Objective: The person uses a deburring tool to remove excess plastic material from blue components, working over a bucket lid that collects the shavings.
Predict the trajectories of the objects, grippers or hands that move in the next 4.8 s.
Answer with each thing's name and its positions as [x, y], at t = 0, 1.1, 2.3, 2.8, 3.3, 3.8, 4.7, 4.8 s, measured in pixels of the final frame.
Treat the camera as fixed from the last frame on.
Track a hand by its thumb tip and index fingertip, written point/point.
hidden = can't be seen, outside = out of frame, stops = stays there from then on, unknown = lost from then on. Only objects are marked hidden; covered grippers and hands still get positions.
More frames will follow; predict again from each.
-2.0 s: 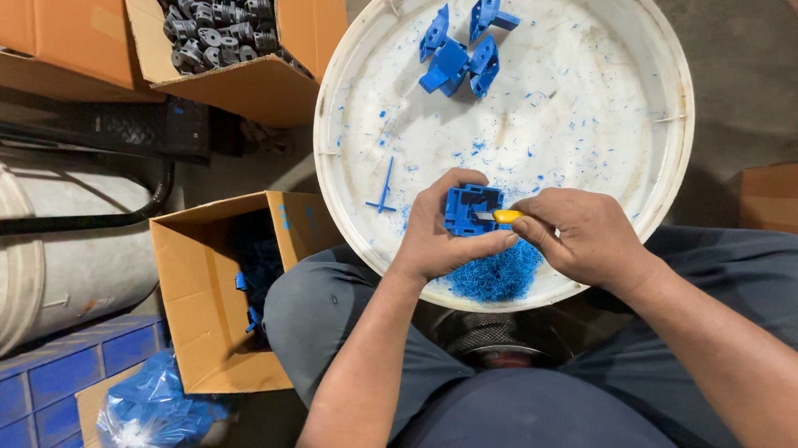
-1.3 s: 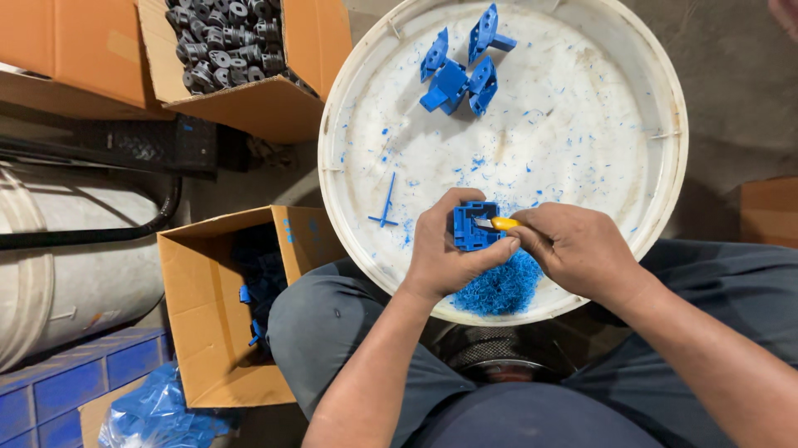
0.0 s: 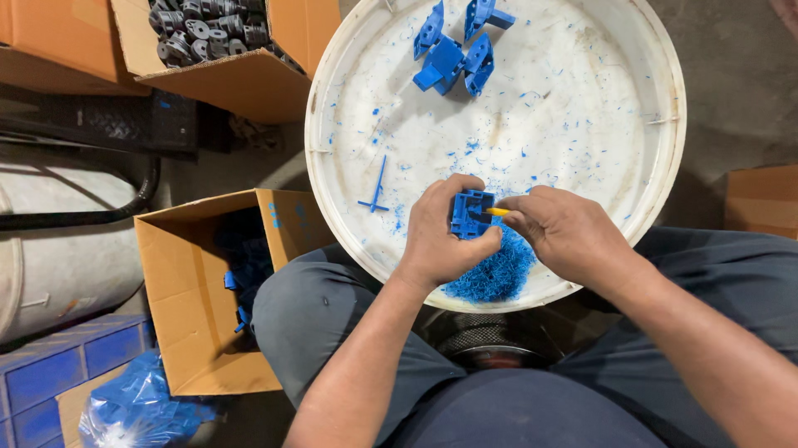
left hand: [495, 231]/[481, 190] [519, 230]/[481, 190] [506, 227]/[484, 189] [507, 228]/[483, 189] [506, 227]/[481, 188] [506, 226]/[482, 190] [496, 239]/[487, 196] [495, 242]/[486, 197]
right hand: [504, 219]/[500, 204] [510, 211]/[514, 224] [509, 216]/[508, 205] [510, 221]/[506, 201] [510, 221]/[504, 202] [512, 220]/[505, 203] [506, 239]/[506, 220] [510, 233]/[506, 215]

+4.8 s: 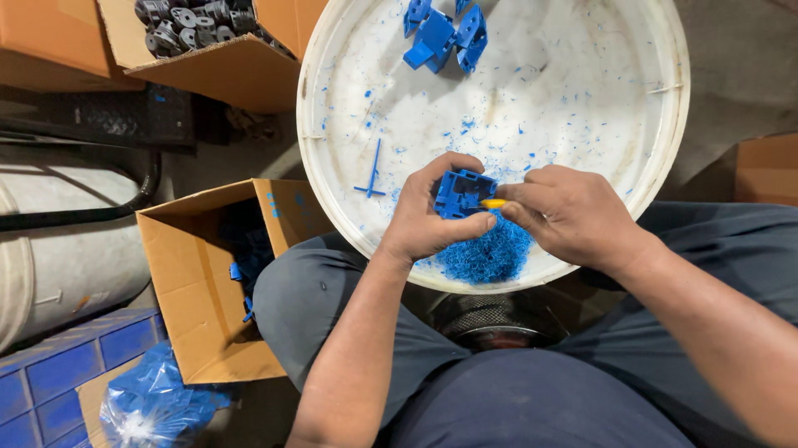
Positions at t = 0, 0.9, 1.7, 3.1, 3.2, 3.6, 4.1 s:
yellow-handled deburring knife: [494, 204] [489, 208] [492, 201] [492, 202] [491, 198] [510, 189] [536, 168]
left hand: [490, 223]/[480, 178] [493, 225]/[483, 181] [495, 228]/[481, 175] [502, 230]/[483, 179] [502, 229]/[481, 178] [503, 228]/[482, 177] [488, 200]/[468, 153]
right hand: [506, 213]/[501, 196] [502, 220]/[500, 196] [503, 206]/[502, 198] [498, 206]/[501, 204] [500, 202]/[502, 203] [517, 193]/[527, 201] [526, 180]/[527, 162]

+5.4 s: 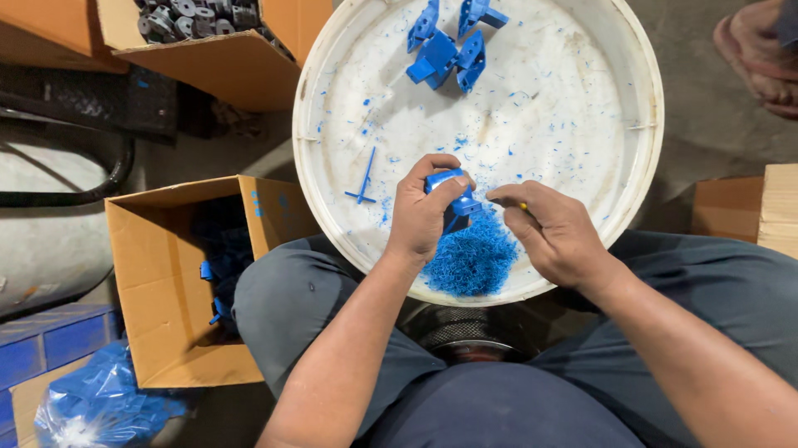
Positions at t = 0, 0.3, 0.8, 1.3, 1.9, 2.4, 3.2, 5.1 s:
yellow-handled deburring knife: [522, 205] [508, 212] [502, 216] [504, 222] [502, 212] [508, 216] [515, 171] [515, 197]
blue plastic housing: [453, 200] [463, 215] [465, 218] [466, 214] [467, 205] [416, 204] hidden hidden
blue plastic housing: [476, 14] [476, 14] hidden hidden hidden hidden hidden [486, 155]
left hand: [463, 180]/[460, 167] [469, 200]/[471, 189] [475, 202]/[476, 191] [473, 201]/[473, 188] [473, 193]/[466, 172] [433, 183]/[404, 167] [323, 172]/[329, 148] [490, 153]/[484, 133]
right hand: [506, 214]/[491, 194] [475, 235]/[496, 216] [472, 231]/[509, 228] [474, 229]/[510, 235] [473, 236]/[514, 233] [487, 235]/[506, 229] [511, 185]/[509, 170] [503, 204]/[493, 160]

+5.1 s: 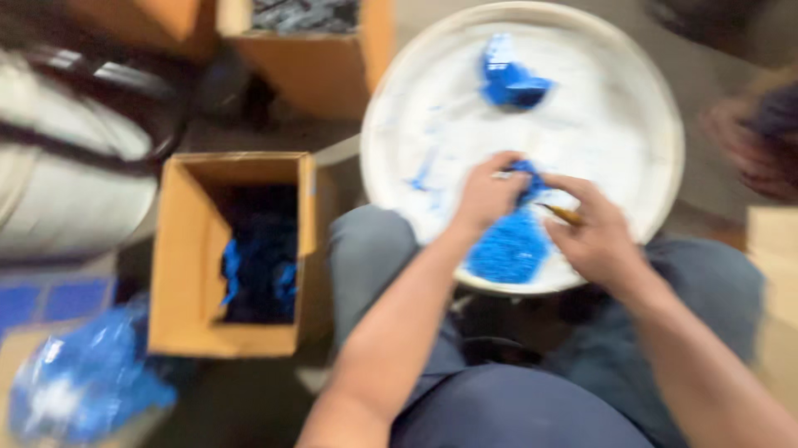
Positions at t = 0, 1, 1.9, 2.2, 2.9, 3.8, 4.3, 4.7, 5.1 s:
yellow-handled deburring knife: [565, 214] [555, 202] [542, 222] [538, 225] [560, 202] [561, 199] [554, 208] [544, 218] [552, 206]
blue plastic housing: [525, 182] [521, 211] [519, 211] [519, 213] [524, 203] [531, 205] [526, 208] [525, 199] [537, 199]
left hand: [530, 180]/[527, 163] [532, 167]/[528, 172] [532, 173]/[526, 178] [532, 173]/[524, 177] [522, 165]/[522, 190] [528, 169]/[535, 189] [528, 171]/[536, 188] [518, 163]/[519, 189] [531, 169]/[523, 196]
right hand: [551, 219]/[550, 180] [516, 239]/[543, 203] [510, 238]/[545, 234] [511, 236]/[545, 239] [544, 206]/[545, 211] [529, 217]/[556, 209] [525, 219]/[553, 219] [523, 221]/[543, 232] [526, 220]/[553, 210]

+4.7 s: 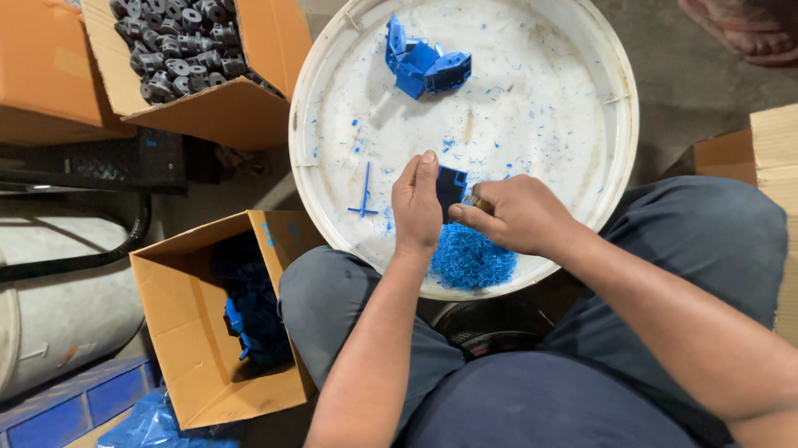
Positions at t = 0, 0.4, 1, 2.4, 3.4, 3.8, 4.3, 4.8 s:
yellow-handled deburring knife: [478, 202] [483, 184] [482, 191] stops
left hand: [428, 156]/[442, 180] [438, 160]/[447, 186] [441, 157]/[448, 183] [439, 187]/[442, 181] [441, 188]/[441, 182] [440, 183]/[440, 176] [435, 164]/[445, 180] [443, 164]/[448, 185]
right hand: [453, 214]/[486, 214] [459, 211]/[488, 187] [456, 209]/[493, 201] [450, 209]/[492, 208] [450, 208]/[493, 208] [450, 208]/[490, 205] [448, 244]/[477, 192] [449, 246]/[487, 202]

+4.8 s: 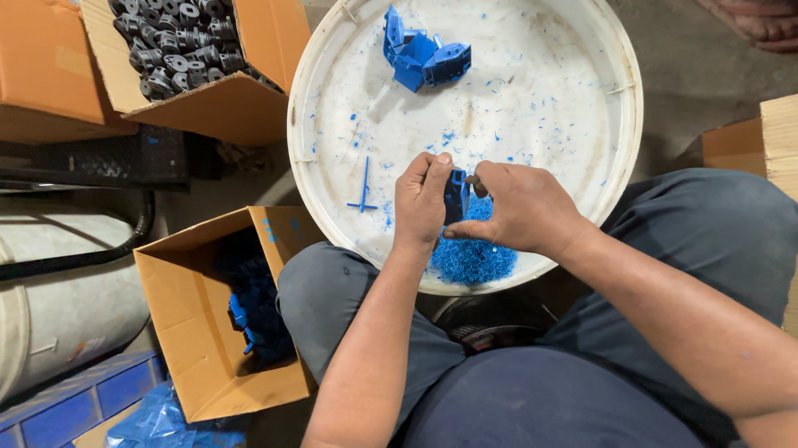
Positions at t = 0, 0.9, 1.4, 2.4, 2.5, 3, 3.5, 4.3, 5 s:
yellow-handled deburring knife: [479, 184] [475, 186] [472, 202] [471, 188] [471, 190] [472, 199] [471, 206] [473, 190] [478, 178]
blue plastic housing: [455, 195] [454, 193] [455, 189] [451, 194] [452, 194] [451, 191] [447, 186] [439, 175] [443, 178]
left hand: [444, 157]/[448, 179] [444, 154]/[445, 179] [442, 152]/[444, 178] [443, 154]/[446, 179] [443, 154]/[446, 179] [438, 152]/[441, 177] [430, 149]/[436, 172] [409, 161]/[416, 152] [430, 147]/[431, 161]
right hand: [449, 240]/[488, 195] [451, 234]/[483, 196] [449, 228]/[482, 206] [446, 236]/[482, 195] [447, 236]/[482, 199] [445, 233]/[481, 205] [445, 228]/[486, 217] [448, 201]/[479, 210] [449, 214]/[473, 181]

